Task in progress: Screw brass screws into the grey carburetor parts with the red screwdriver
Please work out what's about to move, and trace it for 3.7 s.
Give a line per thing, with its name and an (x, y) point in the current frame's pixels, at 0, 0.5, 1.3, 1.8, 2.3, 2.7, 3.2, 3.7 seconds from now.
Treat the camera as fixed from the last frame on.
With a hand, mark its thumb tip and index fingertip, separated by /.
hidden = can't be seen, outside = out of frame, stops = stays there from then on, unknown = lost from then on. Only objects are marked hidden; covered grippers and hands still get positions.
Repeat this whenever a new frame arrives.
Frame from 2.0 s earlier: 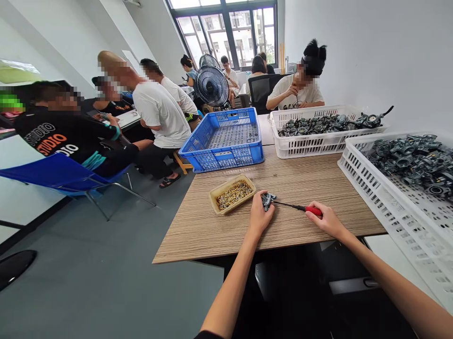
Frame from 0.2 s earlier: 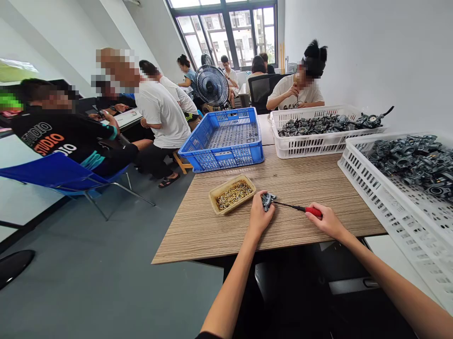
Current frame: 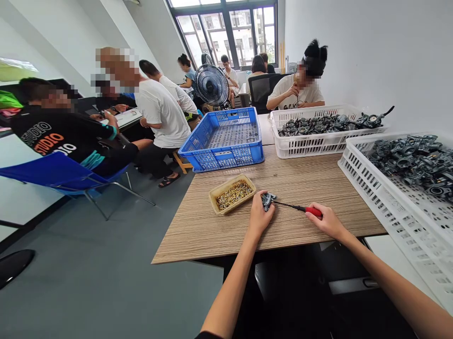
right hand: (305, 212)/(310, 216) (305, 212)/(310, 217) (304, 213)/(310, 217) (304, 213)/(310, 217) (305, 212)/(308, 213) (306, 210)/(310, 218) (309, 208)/(313, 212) (310, 204)/(313, 205)

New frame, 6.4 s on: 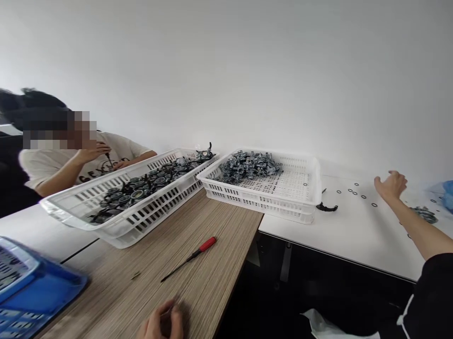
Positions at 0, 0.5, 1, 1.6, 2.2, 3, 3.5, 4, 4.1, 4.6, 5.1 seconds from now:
grey carburetor part: hidden hidden hidden (192, 212) (143, 314) (166, 298) (162, 301) (163, 297) stops
right hand: (376, 176)/(385, 170) (263, 165)/(264, 153) (260, 163)/(259, 152) (188, 192)/(184, 213) (134, 304)/(145, 303) (165, 283)/(165, 278) (169, 288)/(167, 281) (219, 231)/(215, 228) stops

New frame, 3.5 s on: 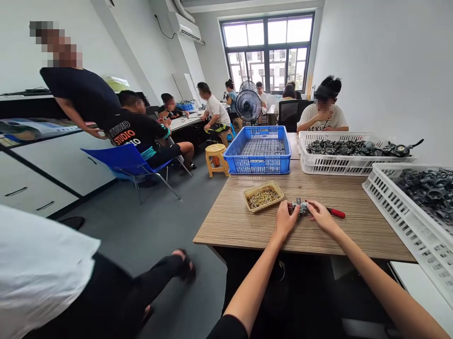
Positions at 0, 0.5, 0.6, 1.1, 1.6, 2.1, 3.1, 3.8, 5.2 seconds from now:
small brass screw: hidden hidden hidden hidden hidden hidden (303, 204) (323, 226) (323, 229)
left hand: (297, 206)/(293, 208) (259, 198)/(262, 197) (257, 200)/(260, 200) (256, 201)/(259, 202) (256, 200)/(258, 201) (257, 199)/(257, 200) (305, 206)/(302, 208) (330, 226)/(322, 227) (323, 228)/(323, 229)
right hand: (305, 206)/(305, 203) (346, 215)/(343, 211) (345, 215)/(343, 210) (343, 215)/(341, 211) (343, 215)/(341, 211) (344, 215)/(343, 211) (334, 220)/(330, 212) (324, 228)/(319, 228) (324, 229)/(321, 229)

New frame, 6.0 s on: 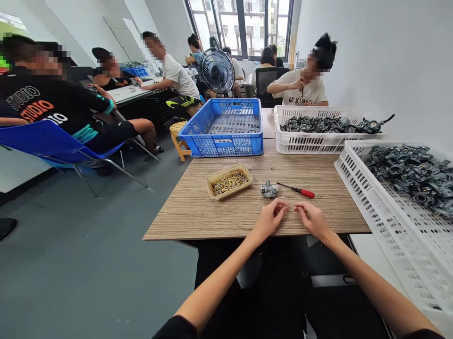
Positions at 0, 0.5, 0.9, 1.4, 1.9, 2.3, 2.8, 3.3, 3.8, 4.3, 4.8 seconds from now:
red-handled screwdriver: (297, 190) (297, 190) (297, 190) (297, 190) (297, 190) (297, 190) (298, 190) (296, 187) (307, 180) (297, 191) (297, 193)
left hand: (285, 208)/(287, 207) (267, 189)/(269, 189) (267, 190)/(269, 190) (267, 189)/(268, 190) (268, 192)/(269, 191) (268, 190)/(270, 191) (270, 191)/(270, 189) (268, 193)/(268, 193) stops
right hand: (298, 208)/(293, 207) (298, 208)/(293, 207) (298, 208)/(292, 207) (298, 208)/(292, 207) (298, 209)/(292, 207) (298, 209)/(292, 207) (304, 194)/(305, 187) (304, 194)/(303, 195) (316, 184)/(308, 179) (306, 194)/(298, 193) (304, 195)/(300, 197)

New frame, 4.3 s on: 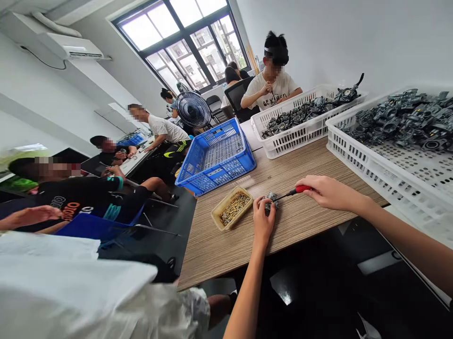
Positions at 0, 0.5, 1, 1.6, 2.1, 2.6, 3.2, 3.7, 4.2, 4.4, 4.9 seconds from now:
right hand: (302, 191)/(296, 192) (302, 193)/(299, 195) (302, 192)/(302, 196) (297, 198)/(295, 193) (298, 199)/(299, 195) stops

